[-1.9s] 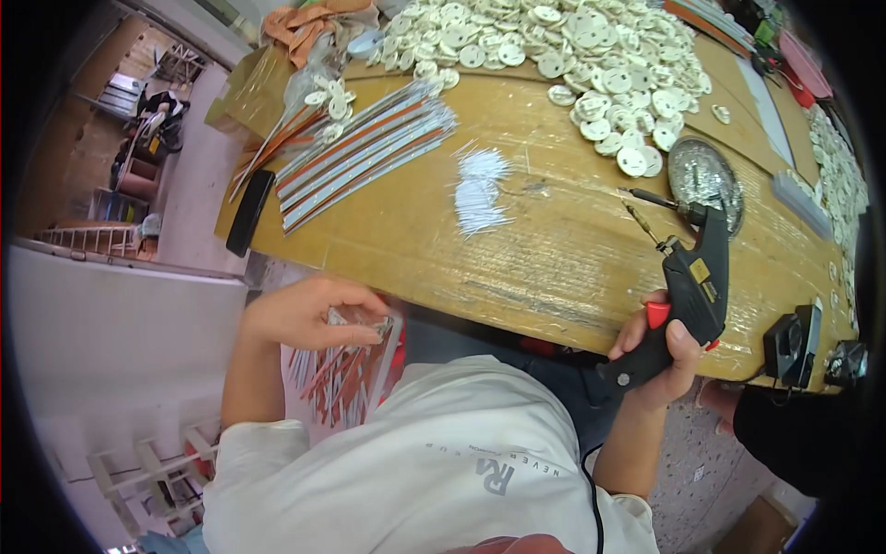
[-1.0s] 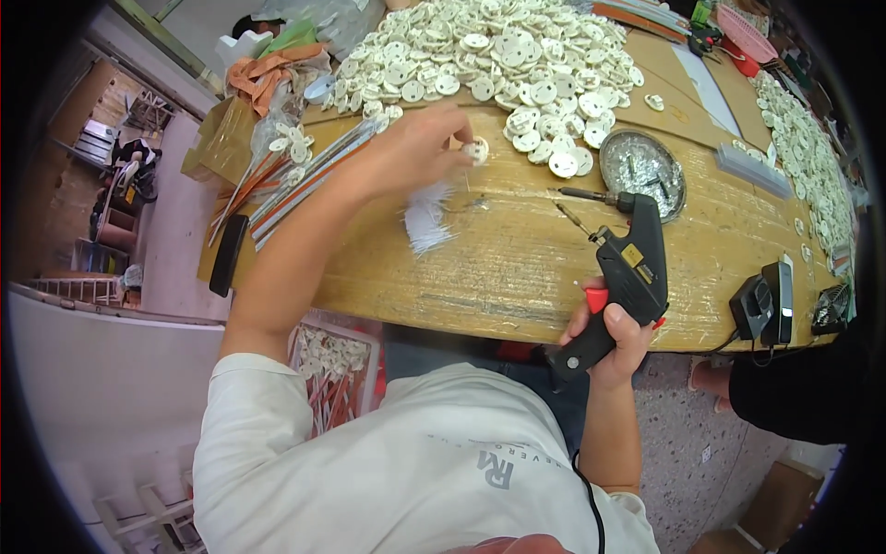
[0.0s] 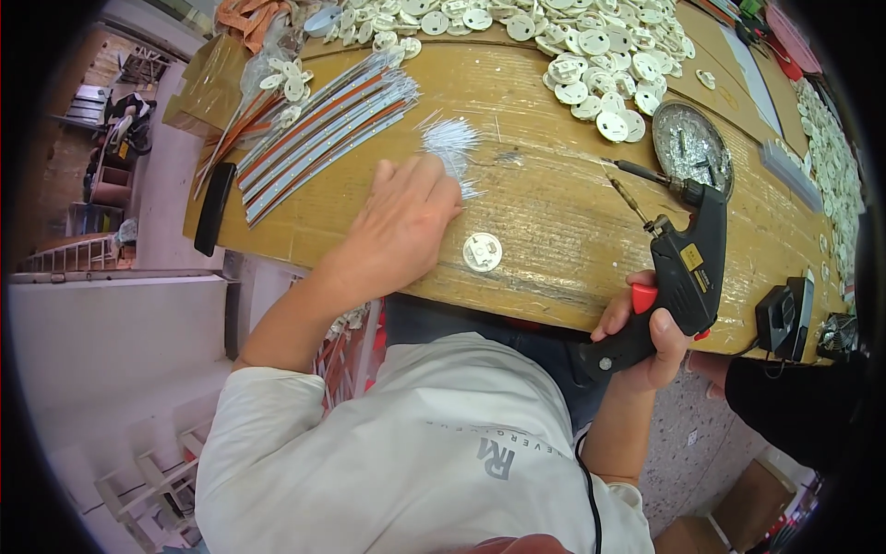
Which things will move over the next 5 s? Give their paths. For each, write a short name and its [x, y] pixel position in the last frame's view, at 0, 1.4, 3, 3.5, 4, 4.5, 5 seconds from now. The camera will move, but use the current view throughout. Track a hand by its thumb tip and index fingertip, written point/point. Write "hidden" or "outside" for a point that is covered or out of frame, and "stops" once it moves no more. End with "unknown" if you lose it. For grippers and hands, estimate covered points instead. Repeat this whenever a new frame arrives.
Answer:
black soldering gun with red trigger: [685, 274] [599, 305] [604, 292] [612, 289] [631, 285] [576, 255] [512, 245]
left hand: [455, 209]/[453, 205] [463, 253]/[461, 247] [464, 253]/[462, 247] [463, 253]/[460, 249] [468, 253]/[464, 249] [450, 258]/[447, 251] [439, 260]/[436, 256]
right hand: [667, 309]/[643, 264] [572, 354]/[579, 334] [585, 344]/[592, 315] [592, 344]/[597, 310] [606, 345]/[617, 289] [553, 321]/[551, 268] [500, 310]/[491, 263]

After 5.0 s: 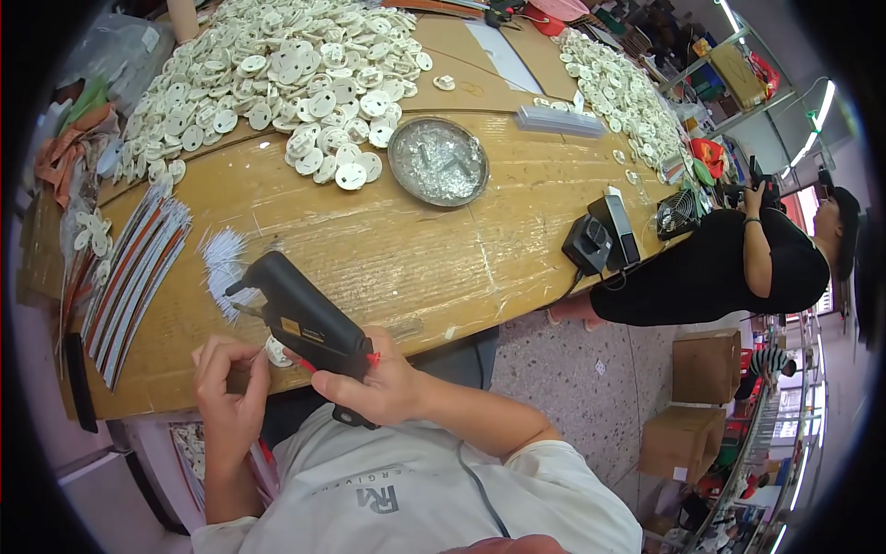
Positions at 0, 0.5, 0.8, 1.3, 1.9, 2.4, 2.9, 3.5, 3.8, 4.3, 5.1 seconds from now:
black soldering gun with red trigger: [307, 321] [367, 300] [340, 296] [398, 285] [398, 287] [395, 293] [419, 335] [420, 340] [407, 346] [407, 349] [398, 348]
short white wire: hidden [296, 335] [285, 338] [277, 351] hidden hidden hidden hidden hidden hidden hidden
left hand: [262, 360]/[257, 357] [297, 341]/[287, 335] [288, 342]/[280, 338] [283, 351]/[278, 347] [272, 351]/[267, 348] [267, 349]/[263, 348] [271, 353]/[269, 352] stops
right hand: [325, 379]/[299, 344] [350, 371]/[315, 325] [330, 359]/[306, 312] [380, 343]/[360, 297] [379, 338]/[358, 301] [380, 353]/[362, 315] [412, 398]/[401, 348] [417, 404]/[407, 349] [416, 403]/[399, 367] [417, 406]/[400, 363] [408, 401]/[395, 386]

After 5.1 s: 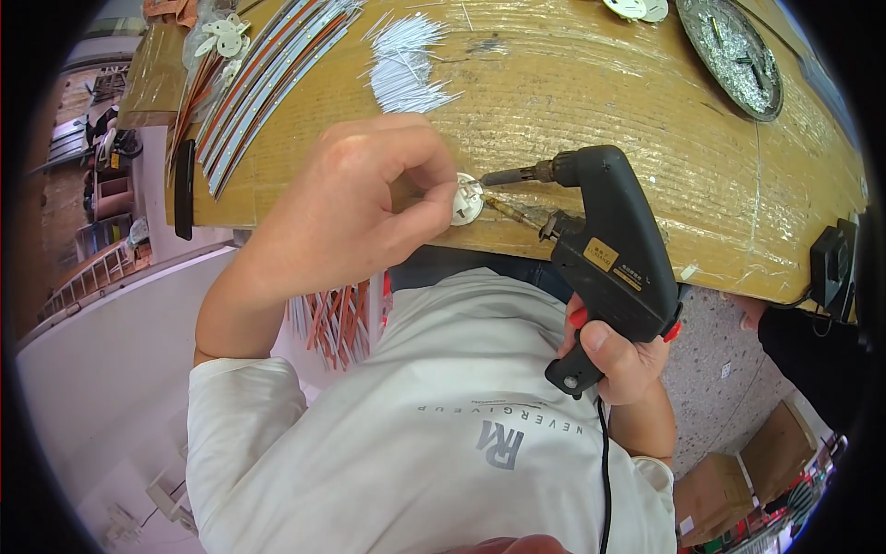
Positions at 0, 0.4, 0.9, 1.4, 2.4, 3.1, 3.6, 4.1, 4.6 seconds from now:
black soldering gun with red trigger: [612, 251] [609, 250] [609, 252] [629, 250] [621, 253] [615, 252] [615, 251] [632, 249] [638, 248]
right hand: [589, 329]/[582, 299] [588, 327]/[581, 304] [588, 327]/[581, 306] [603, 333]/[597, 276] [598, 333]/[594, 289] [595, 331]/[587, 299] [595, 332]/[587, 297] [608, 331]/[605, 265] [614, 325]/[607, 266]

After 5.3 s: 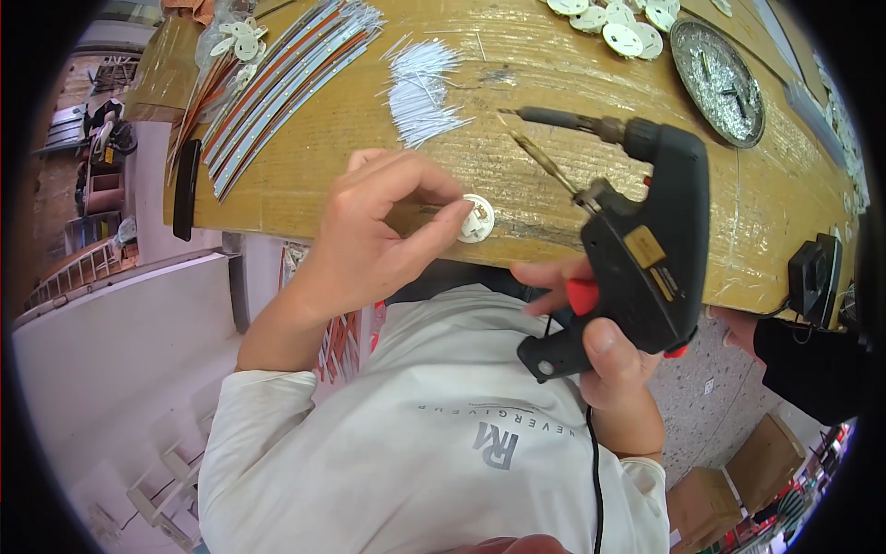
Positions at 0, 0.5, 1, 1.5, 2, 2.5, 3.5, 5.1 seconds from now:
black soldering gun with red trigger: [644, 249] [584, 210] [596, 209] [670, 193] [615, 184] [601, 176] [629, 222] [610, 302]
thin white LED strip: hidden hidden hidden hidden hidden hidden [475, 295] [443, 256]
left hand: [462, 209]/[456, 202] [462, 202]/[458, 194] [470, 238]/[458, 196] [347, 83]/[332, 68] [312, 60]/[305, 61] [282, 58]/[281, 55] [485, 306]/[501, 281] [470, 238]/[465, 237]
right hand: [595, 327]/[568, 248] [543, 278]/[527, 204] [556, 279]/[535, 211] [632, 243]/[606, 187] [582, 239]/[565, 194] [573, 232]/[558, 191] [535, 280]/[562, 213] [594, 355]/[600, 322]

